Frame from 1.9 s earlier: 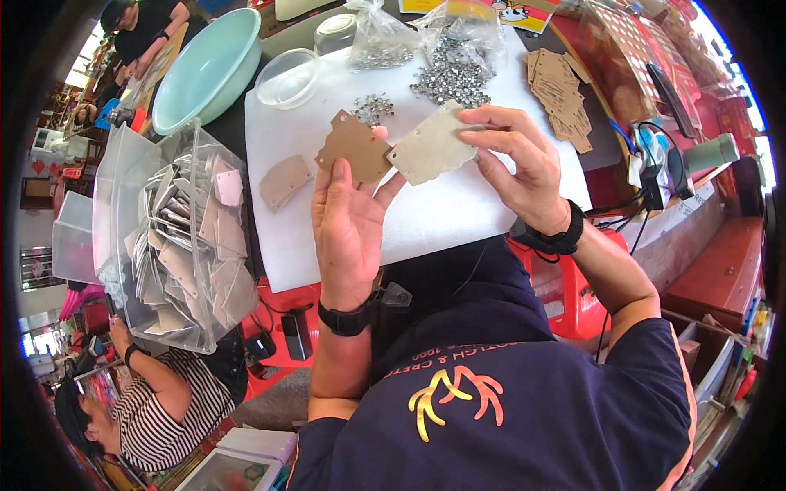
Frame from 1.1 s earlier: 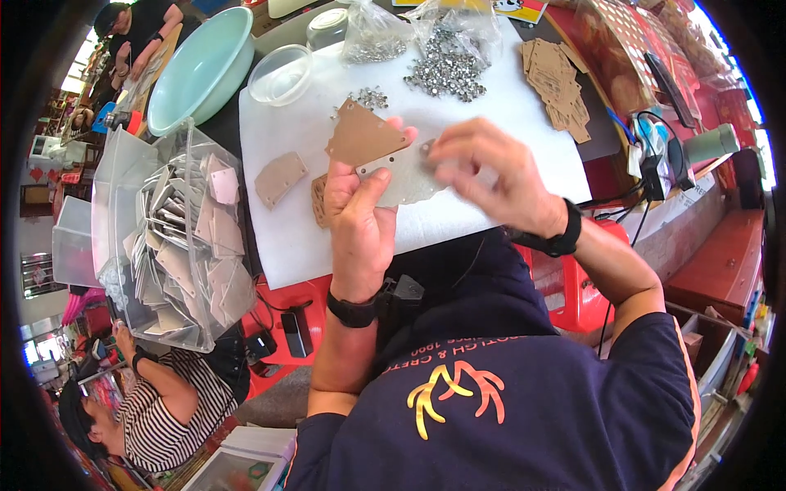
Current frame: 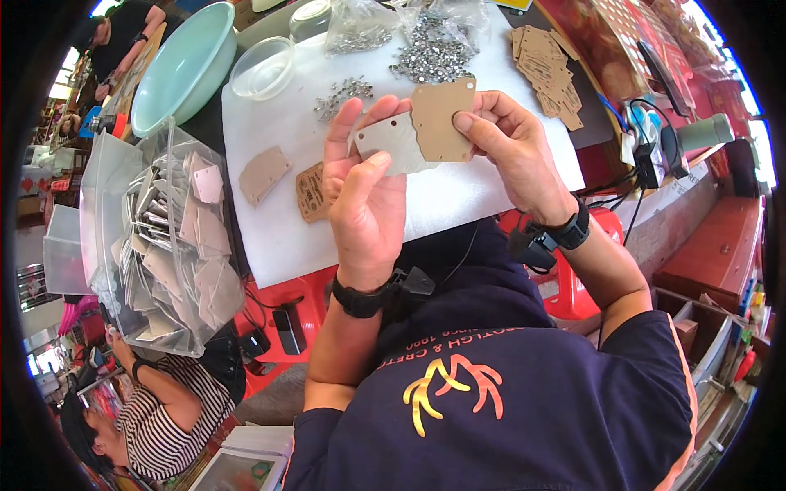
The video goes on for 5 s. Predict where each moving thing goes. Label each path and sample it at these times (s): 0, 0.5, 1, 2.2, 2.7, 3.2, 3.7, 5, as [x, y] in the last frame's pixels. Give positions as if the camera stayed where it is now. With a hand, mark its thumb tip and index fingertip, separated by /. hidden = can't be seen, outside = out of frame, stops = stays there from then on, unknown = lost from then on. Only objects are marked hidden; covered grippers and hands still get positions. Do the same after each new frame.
brown printed cardboard tag: [442, 120] [462, 119] [470, 99] [488, 88] [453, 135] [437, 152] [429, 169] [449, 132]
pale grey tag with holes: [395, 144] [401, 136] [411, 138] [402, 136] [414, 155] [406, 129] [394, 147] [410, 130]
left hand: [385, 158]/[360, 96] [395, 153]/[399, 126] [401, 152]/[408, 130] [390, 147]/[394, 123] [398, 147]/[414, 130] [407, 147]/[424, 129] [407, 153]/[420, 137] [408, 141]/[432, 129]
right hand: [465, 118]/[458, 111] [482, 118]/[475, 112] [501, 96]/[485, 88] [508, 93]/[502, 81] [467, 126]/[459, 120] [453, 147]/[445, 126] [445, 160]/[427, 123] [472, 109]/[454, 118]

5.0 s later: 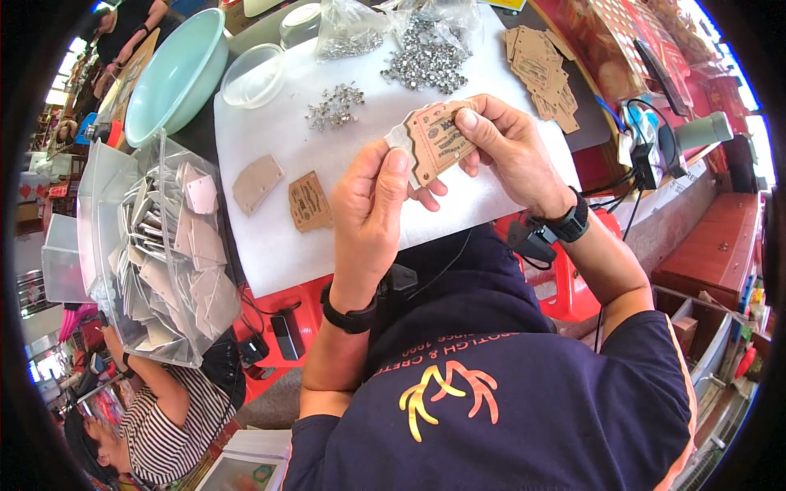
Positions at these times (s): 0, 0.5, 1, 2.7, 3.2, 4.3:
brown printed cardboard tag: [440, 140] [450, 147] [481, 158] [437, 136] [462, 124] [432, 124]
pale grey tag with holes: [399, 139] [419, 152] [447, 160] [382, 128] [403, 108] [380, 115]
left hand: [396, 151]/[422, 138] [404, 154]/[430, 141] [415, 169]/[437, 145] [404, 132]/[414, 110] [424, 112]/[434, 97] [400, 112]/[415, 104]
right hand: [463, 116]/[445, 124] [473, 119]/[432, 128] [492, 123]/[435, 135] [478, 114]/[429, 121] [502, 106]/[451, 109] [467, 104]/[430, 108]

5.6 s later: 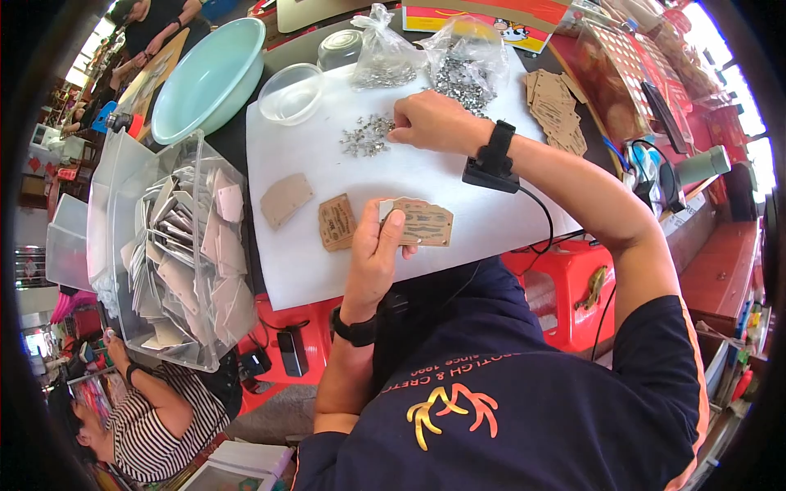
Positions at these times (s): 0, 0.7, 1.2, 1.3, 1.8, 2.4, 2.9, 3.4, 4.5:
brown printed cardboard tag: [420, 222] [420, 224] [420, 223] [420, 223] [420, 223] [419, 222] [420, 222] [420, 220] [440, 207]
pale grey tag with holes: [386, 209] [385, 210] [386, 210] [386, 210] [384, 209] [385, 208] [384, 209] [385, 210] [397, 192]
left hand: [396, 211]/[408, 206] [396, 213]/[408, 207] [396, 214]/[406, 207] [396, 214]/[406, 207] [395, 213]/[405, 206] [394, 213]/[405, 207] [394, 212]/[404, 206] [398, 213]/[408, 203] [414, 195]/[418, 185]
right hand: [395, 135]/[407, 129] [420, 134]/[423, 130] [412, 128]/[412, 125] [414, 129]/[416, 128] [421, 136]/[424, 132] [396, 132]/[403, 129] [418, 149]/[420, 145] [416, 151]/[417, 148] [425, 162]/[422, 172]

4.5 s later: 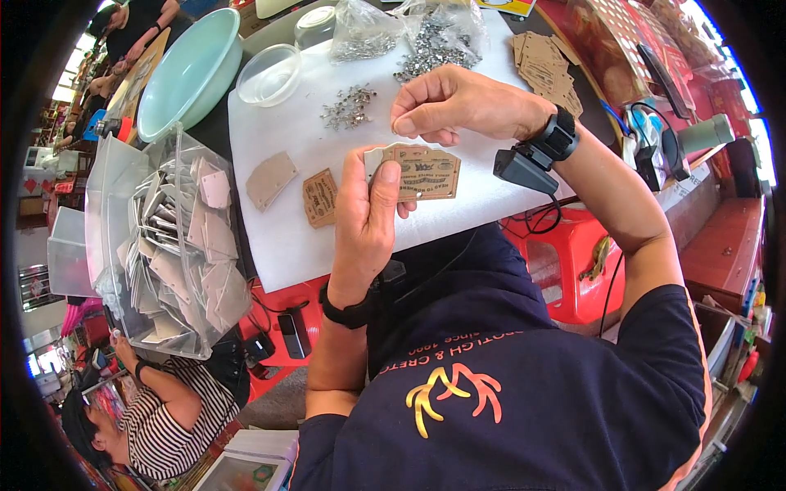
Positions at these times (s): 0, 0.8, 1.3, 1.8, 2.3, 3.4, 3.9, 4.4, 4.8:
brown printed cardboard tag: [421, 173] [457, 174] [458, 174] [454, 176] [451, 178] [460, 185] hidden hidden hidden
pale grey tag with holes: [375, 161] [414, 151] [415, 150] [413, 153] [411, 154] [420, 158] [462, 206] stops
small metal rivet post: hidden hidden hidden hidden hidden hidden [463, 171] [491, 237] hidden
left hand: [392, 162]/[398, 153] [429, 157]/[418, 143] [432, 158]/[420, 143] [429, 161]/[417, 143] [428, 165]/[416, 146] [439, 169]/[430, 155] [457, 213]/[466, 210] [453, 235]/[475, 244] [458, 231]/[470, 229]
right hand: [403, 128]/[402, 139] [434, 138]/[432, 145] [434, 138]/[438, 146] [431, 138]/[438, 148] [432, 147]/[436, 154] [445, 151]/[442, 161] [473, 166]/[468, 156] [505, 229]/[507, 219] [499, 234]/[500, 220]

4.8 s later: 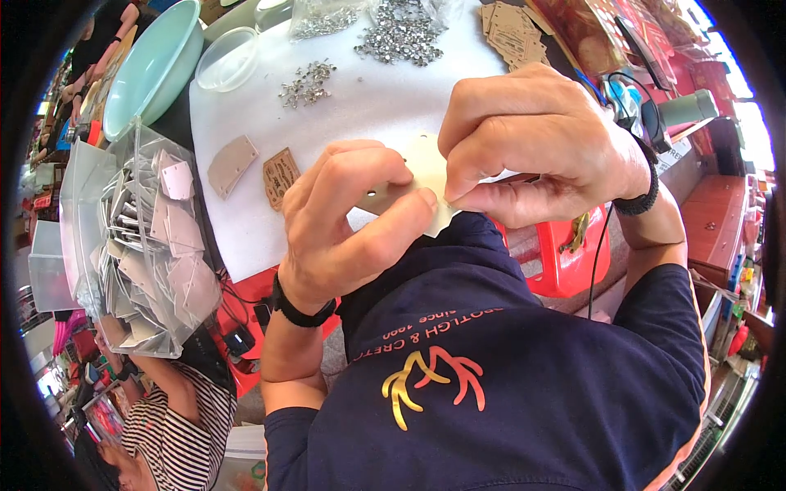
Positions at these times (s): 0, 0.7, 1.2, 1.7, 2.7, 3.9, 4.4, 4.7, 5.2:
brown printed cardboard tag: hidden [429, 189] [415, 163] [398, 173] [382, 154] [381, 136] [384, 139] [391, 145] [396, 141]
pale grey tag with holes: [424, 176] [402, 176] [380, 143] [367, 147] [344, 137] [348, 124] [348, 125] [359, 127] [369, 126]
left hand: [421, 201]/[430, 195] [416, 182]/[402, 165] [394, 148]/[386, 132] [378, 150]/[383, 143] [354, 138]/[362, 130] [357, 125]/[356, 115] [359, 129]/[355, 119] [363, 134]/[357, 124] [377, 133]/[369, 119]
right hand: [463, 199]/[462, 182] [457, 176]/[446, 156] [422, 147]/[415, 133] [397, 141]/[382, 129] [373, 79]/[377, 73] [382, 119]/[387, 109] [382, 125]/[377, 104] [389, 127]/[389, 115] [401, 128]/[402, 112]

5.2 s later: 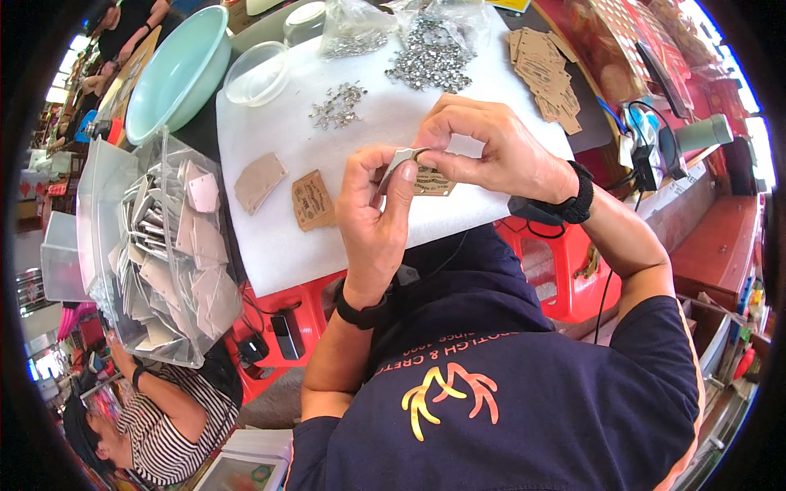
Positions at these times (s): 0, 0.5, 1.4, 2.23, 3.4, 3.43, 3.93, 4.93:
brown printed cardboard tag: [425, 176] [557, 142] [593, 143] [590, 140] [360, 187] [357, 189] [358, 200] [357, 200]
pale grey tag with holes: [399, 160] [542, 116] [579, 124] [577, 117] [318, 187] [315, 190] [318, 198] [317, 199]
left hand: [407, 168]/[399, 153] [443, 175]/[439, 153] [434, 177]/[429, 160] [444, 174]/[446, 162] [360, 185]/[353, 161] [357, 189]/[349, 165] [359, 200]/[354, 180] [355, 204]/[345, 177]
right hand: [430, 163]/[432, 147] [566, 120]/[557, 123] [593, 127]/[601, 136] [600, 120]/[595, 122] [392, 168]/[409, 180] [388, 167]/[407, 179] [359, 118]/[366, 113] [378, 111]/[380, 111]

